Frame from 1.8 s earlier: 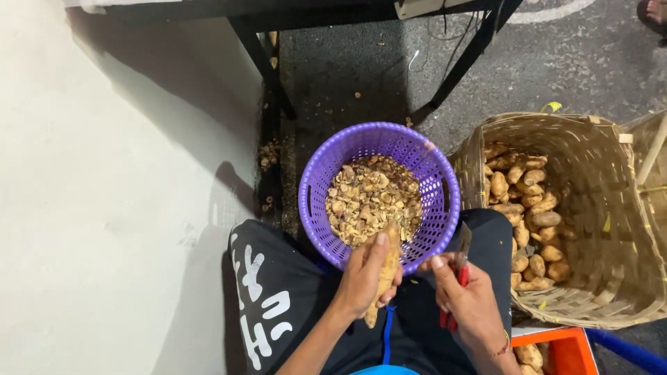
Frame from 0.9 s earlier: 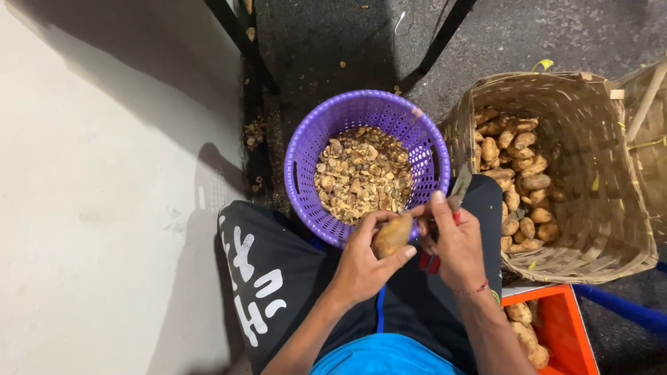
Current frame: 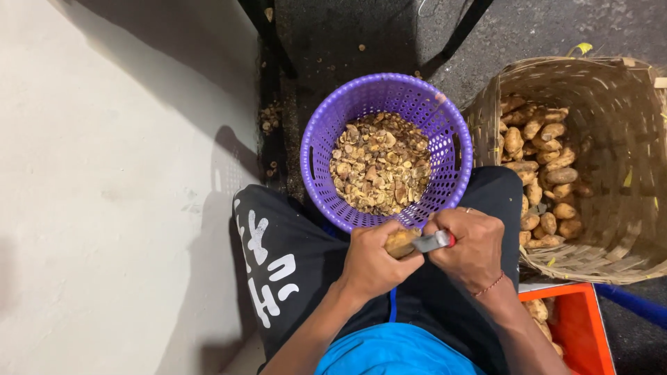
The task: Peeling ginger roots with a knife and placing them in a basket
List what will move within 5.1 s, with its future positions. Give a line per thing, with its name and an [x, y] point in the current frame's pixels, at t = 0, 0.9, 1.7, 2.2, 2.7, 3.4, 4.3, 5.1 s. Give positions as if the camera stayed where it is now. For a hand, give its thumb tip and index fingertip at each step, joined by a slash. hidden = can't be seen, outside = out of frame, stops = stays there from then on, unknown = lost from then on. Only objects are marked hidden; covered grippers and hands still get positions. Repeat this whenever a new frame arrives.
long tan ginger root: [401, 243] [406, 256] [415, 246] [408, 239] [413, 240] [404, 264] [388, 240] [396, 256]
red-handled knife: [443, 240] [444, 246] [463, 234] [461, 236] [446, 243] [463, 232] [457, 225] [472, 221]
left hand: [420, 250]/[402, 246] [424, 259]/[407, 256] [429, 267]/[430, 234] [422, 252]/[407, 243] [425, 250]/[409, 236] [417, 264]/[408, 256] [350, 217]/[401, 225] [418, 256]/[411, 261]
right hand: [428, 222]/[443, 245] [431, 226]/[451, 246] [445, 222]/[464, 244] [444, 230]/[462, 244] [438, 223]/[452, 246] [462, 227]/[469, 242] [423, 221]/[418, 222] [446, 203]/[462, 237]

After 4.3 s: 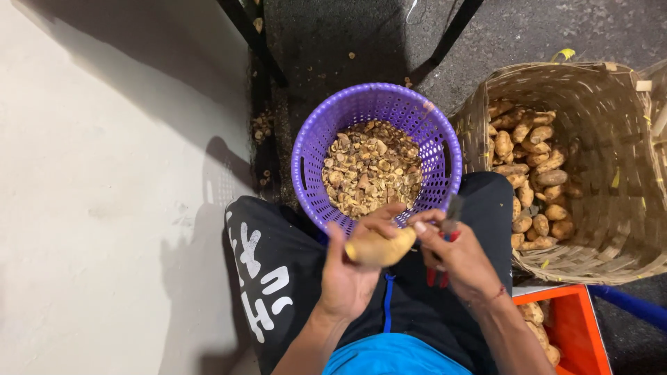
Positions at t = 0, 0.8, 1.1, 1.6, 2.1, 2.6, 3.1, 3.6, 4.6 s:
long tan ginger root: [379, 249] [389, 264] [393, 261] [396, 277] [389, 261] stops
red-handled knife: [449, 231] [464, 227] [434, 247] [444, 235] [426, 251] [454, 236] [424, 254] [452, 239] [446, 243]
left hand: [341, 227]/[392, 234] [411, 263]/[404, 268] [411, 263]/[398, 271] [413, 282]/[393, 290] [398, 264]/[391, 261] [398, 268]/[387, 260] [401, 263]/[391, 255] [397, 262]/[389, 259] [406, 262]/[391, 271]
right hand: [415, 227]/[410, 229] [438, 209]/[455, 243] [425, 222]/[438, 250] [443, 226]/[443, 227] [422, 238]/[427, 249] [456, 232]/[457, 244] [418, 244]/[424, 252] [444, 236]/[449, 240] [439, 232]/[445, 240]

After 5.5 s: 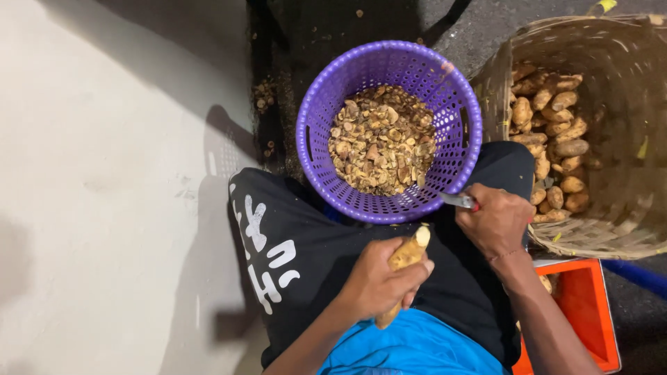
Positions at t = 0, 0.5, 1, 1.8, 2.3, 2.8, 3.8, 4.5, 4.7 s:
long tan ginger root: [402, 267] [403, 258] [402, 250] [407, 245] [403, 249] [410, 270] [404, 254] [401, 244] [403, 247]
red-handled knife: [468, 203] [462, 217] [439, 236] [466, 217] [438, 240] [466, 208] [441, 238] stops
left hand: [430, 264]/[421, 268] [427, 246]/[422, 240] [428, 260]/[420, 250] [429, 250]/[422, 240] [425, 257]/[409, 256] [435, 275]/[412, 272] [427, 259]/[417, 257] [422, 250]/[409, 246] [425, 253]/[411, 250]
right hand: [468, 201]/[471, 208] [453, 205]/[460, 221] [432, 218]/[443, 233] [453, 209]/[460, 222] [427, 223]/[439, 237] [457, 204]/[463, 212] [430, 212]/[438, 227] [426, 219]/[438, 233] [429, 217]/[442, 234]

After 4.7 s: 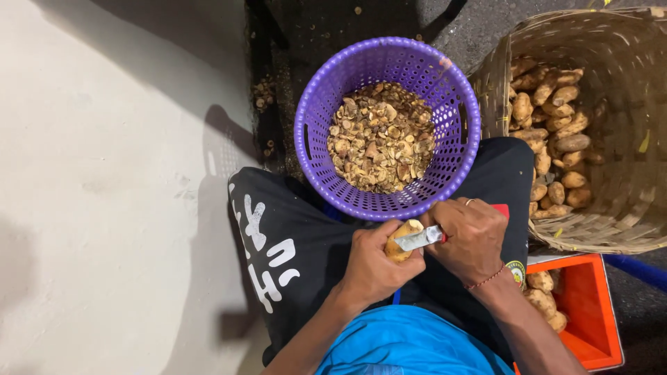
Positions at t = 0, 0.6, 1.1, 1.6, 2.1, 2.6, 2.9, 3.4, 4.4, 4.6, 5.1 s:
long tan ginger root: [400, 244] [398, 240] [397, 252] [386, 232] [393, 240] [397, 242] [402, 267] [380, 251] [394, 237] [395, 237] [399, 261]
red-handled knife: [437, 234] [440, 235] [466, 210] [472, 203] [434, 238] [431, 239] [450, 215] [458, 208] [431, 241] [431, 241] [451, 213]
left hand: [422, 249]/[408, 247] [412, 242]/[400, 230] [414, 253]/[401, 236] [411, 243]/[406, 241] [414, 254]/[401, 249] [418, 258]/[401, 254] [420, 275]/[404, 271] [397, 248]/[395, 238] [416, 247]/[399, 234] [418, 247]/[400, 236] [417, 264]/[403, 252]
right hand: [426, 214]/[440, 230] [430, 223]/[441, 233] [460, 205]/[466, 212] [463, 200]/[472, 215] [424, 220]/[434, 234] [421, 221]/[434, 236] [443, 205]/[453, 221] [450, 208]/[452, 212] [421, 217]/[432, 235] [422, 219]/[435, 236] [445, 206]/[453, 218]

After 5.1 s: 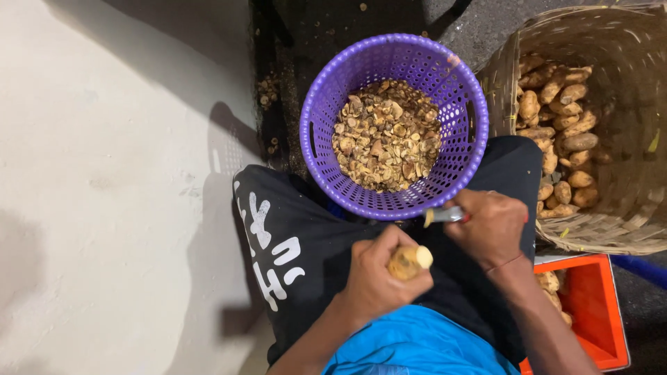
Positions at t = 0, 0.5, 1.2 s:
long tan ginger root: [407, 262] [387, 229] [597, 170]
red-handled knife: [459, 215] [472, 218] [631, 229]
left hand: [425, 266]/[411, 253] [395, 210]/[396, 216] [323, 219]/[330, 211]
right hand: [452, 207]/[460, 219] [440, 210]/[454, 233] [622, 202]/[602, 212]

